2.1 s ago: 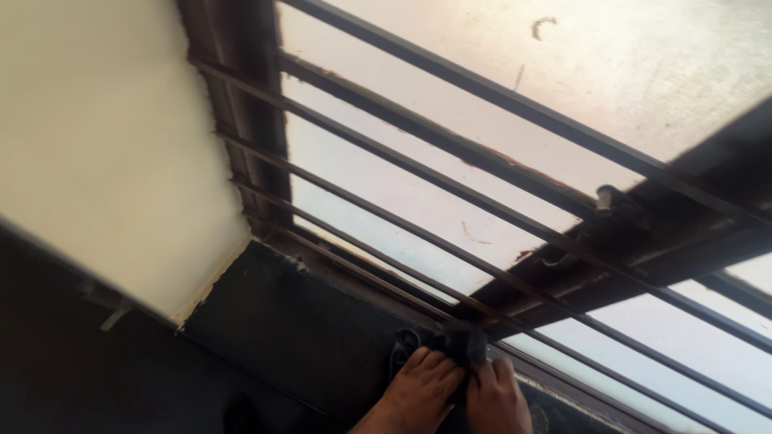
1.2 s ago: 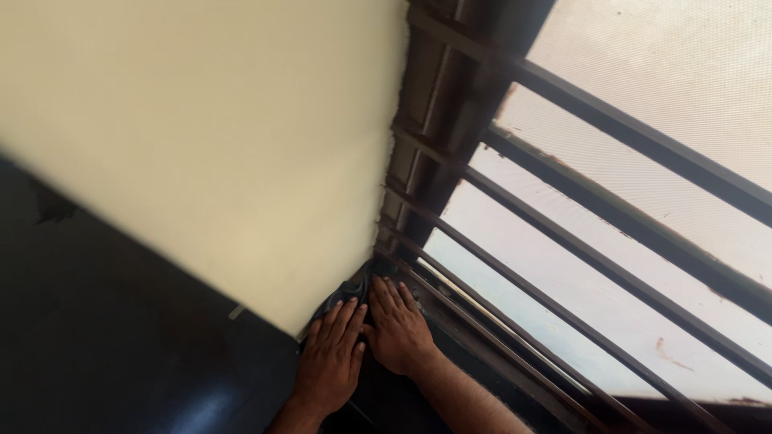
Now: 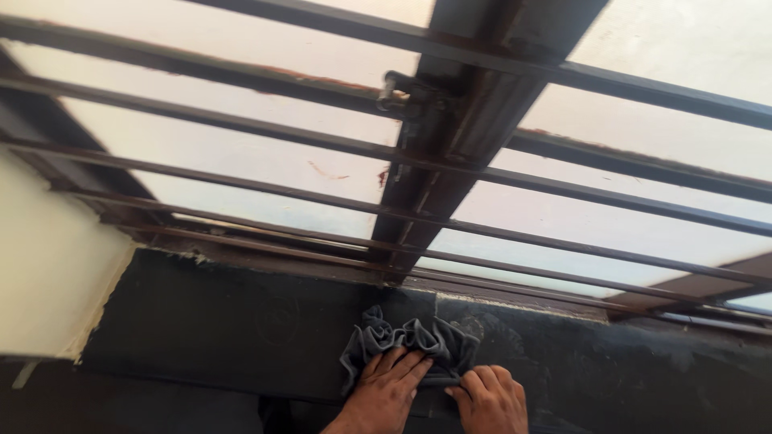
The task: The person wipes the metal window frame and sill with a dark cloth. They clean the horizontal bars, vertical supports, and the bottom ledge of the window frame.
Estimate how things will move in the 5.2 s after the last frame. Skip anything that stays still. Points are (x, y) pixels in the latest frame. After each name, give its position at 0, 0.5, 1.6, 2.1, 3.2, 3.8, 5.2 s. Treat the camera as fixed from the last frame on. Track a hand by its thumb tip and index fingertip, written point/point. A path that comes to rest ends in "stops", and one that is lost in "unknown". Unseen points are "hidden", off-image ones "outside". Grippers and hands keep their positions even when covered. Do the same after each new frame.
dark gray cloth: (408, 348) (430, 304) (546, 312) (571, 391) (724, 427) outside (722, 374)
left hand: (413, 389)/(428, 356) (433, 343)/(449, 310) (529, 337)/(525, 309) (558, 417)/(569, 382) outside/(719, 422) outside (713, 410)/(713, 383)
right hand: (447, 383)/(458, 373) (470, 336)/(469, 311) (582, 329)/(576, 318) (615, 426)/(612, 401) outside/(768, 429) outside (758, 382)/(746, 370)

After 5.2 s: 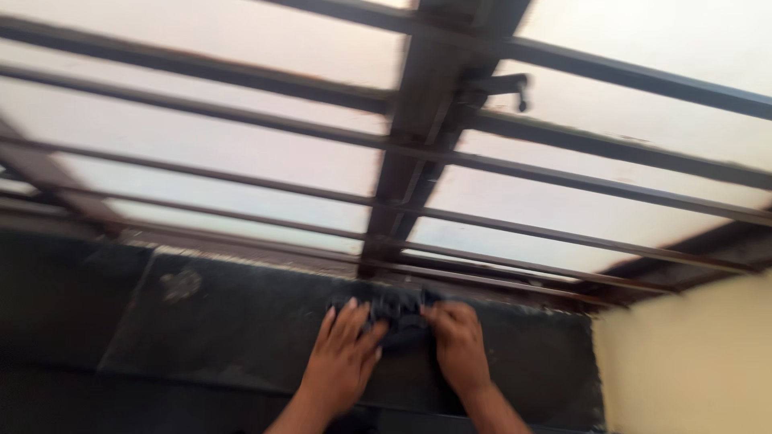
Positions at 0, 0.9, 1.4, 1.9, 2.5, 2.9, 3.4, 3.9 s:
dark gray cloth: (398, 318) (226, 343) (30, 309) outside outside (25, 287) (19, 284) outside
left hand: (377, 355)/(381, 326) (226, 393)/(212, 364) (14, 348)/(6, 331) outside outside (25, 320)/(11, 304) outside outside
right hand: (438, 327)/(426, 314) (247, 361)/(250, 303) (55, 322)/(59, 265) outside outside (69, 298)/(43, 257) (78, 302)/(51, 271) outside

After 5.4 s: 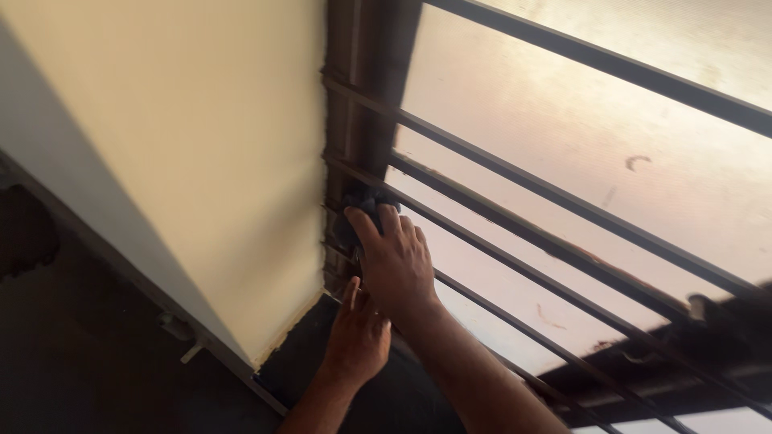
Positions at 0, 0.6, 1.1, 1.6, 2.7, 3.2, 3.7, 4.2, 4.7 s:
dark gray cloth: (365, 215) (574, 372) (373, 224) (475, 316) (418, 307) (460, 370) (349, 285) (510, 403) (724, 433)
left hand: (388, 319)/(396, 284) (391, 331)/(400, 284) (358, 320)/(363, 286) (355, 291)/(353, 248) (375, 357)/(378, 320) (383, 387)/(368, 339) (385, 398)/(370, 344) (386, 401)/(371, 349) (499, 328)/(501, 292)
right hand: (368, 250)/(357, 212) (585, 426)/(560, 387) (385, 252)/(369, 222) (491, 361)/(471, 338) (416, 336)/(405, 300) (478, 383)/(463, 356) (363, 298)/(347, 267) outside/(508, 398) outside/(716, 431)

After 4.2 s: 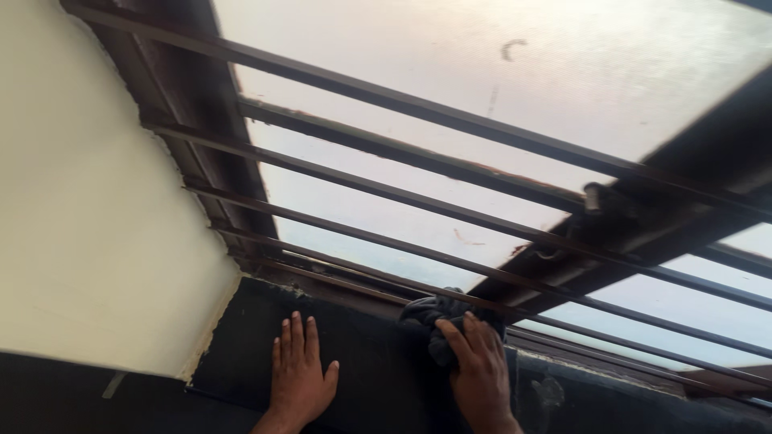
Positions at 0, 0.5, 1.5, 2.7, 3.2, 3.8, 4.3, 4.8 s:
dark gray cloth: (446, 321) (615, 287) (609, 311) outside (658, 327) (740, 342) (766, 363) outside
left hand: (336, 360)/(306, 317) (406, 263)/(396, 227) (476, 281)/(437, 281) (504, 295)/(495, 266) (500, 297)/(488, 268) (531, 344)/(556, 298) (689, 351)/(657, 327) (697, 345)/(630, 344)
right hand: (460, 351)/(443, 318) (572, 310)/(608, 289) (570, 328)/(603, 302) outside (665, 314)/(674, 314) (762, 318)/outside outside outside

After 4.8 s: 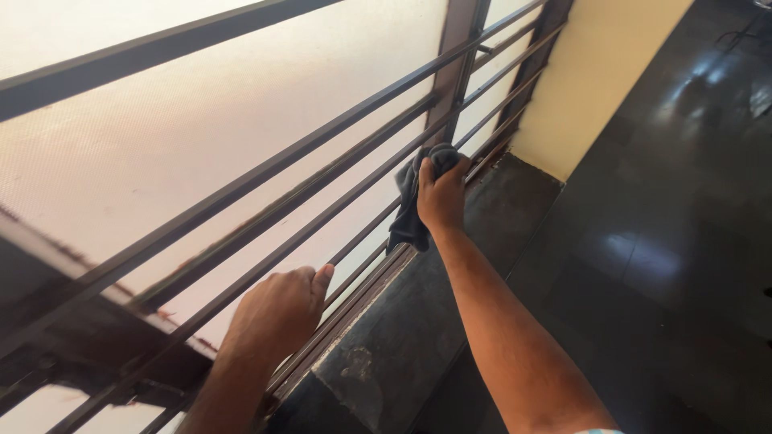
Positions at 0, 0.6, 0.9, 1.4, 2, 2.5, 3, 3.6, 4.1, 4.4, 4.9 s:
dark gray cloth: (416, 193) (356, 271) (406, 222) (389, 227) (309, 389) (384, 257) (382, 269) (380, 283) (409, 265) (449, 166) (264, 241)
left hand: (330, 269)/(312, 307) (320, 268)/(311, 285) (321, 264)/(311, 292) (315, 265)/(311, 289) (306, 302)/(323, 248) (305, 307)/(328, 248) (301, 311)/(329, 254) (337, 305)/(331, 264) (341, 306)/(335, 285) (340, 294)/(333, 302) (319, 334)/(311, 301)
right hand: (422, 158)/(450, 153) (343, 280)/(364, 265) (401, 213)/(444, 212) (387, 229)/(420, 211) (285, 391)/(303, 370) (366, 250)/(398, 252) (287, 371)/(314, 349) (390, 237)/(412, 229) (419, 225)/(435, 218) (463, 142)/(470, 130) (253, 261)/(262, 223)

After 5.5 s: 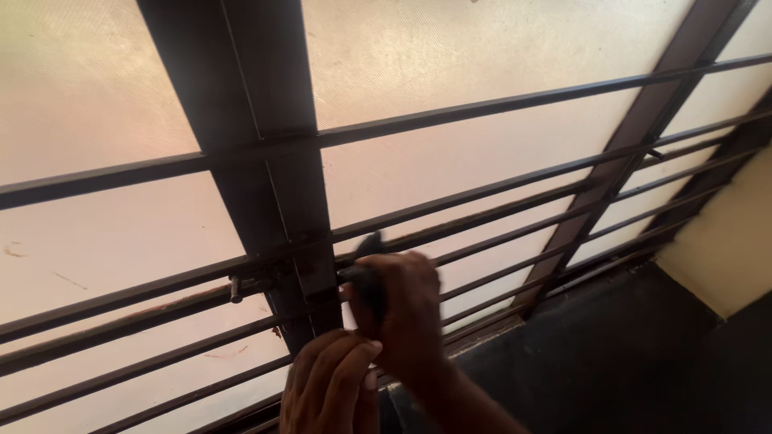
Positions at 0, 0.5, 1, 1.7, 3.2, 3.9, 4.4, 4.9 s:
dark gray cloth: (367, 277) (553, 244) (604, 176) (561, 189) (662, 145) (616, 164) (622, 191) (517, 249)
left hand: (369, 369)/(372, 350) (413, 233)/(391, 194) (419, 230)/(394, 205) (343, 269)/(248, 249) (463, 212)/(431, 187) (440, 215)/(408, 205) (452, 213)/(421, 203) (417, 240)/(415, 199)
right hand: (365, 282)/(381, 264) (565, 217)/(589, 197) (534, 142)/(547, 129) (570, 142)/(578, 140) (707, 118)/(724, 114) (631, 144)/(649, 140) (655, 169)/(671, 158) (541, 223)/(549, 207)

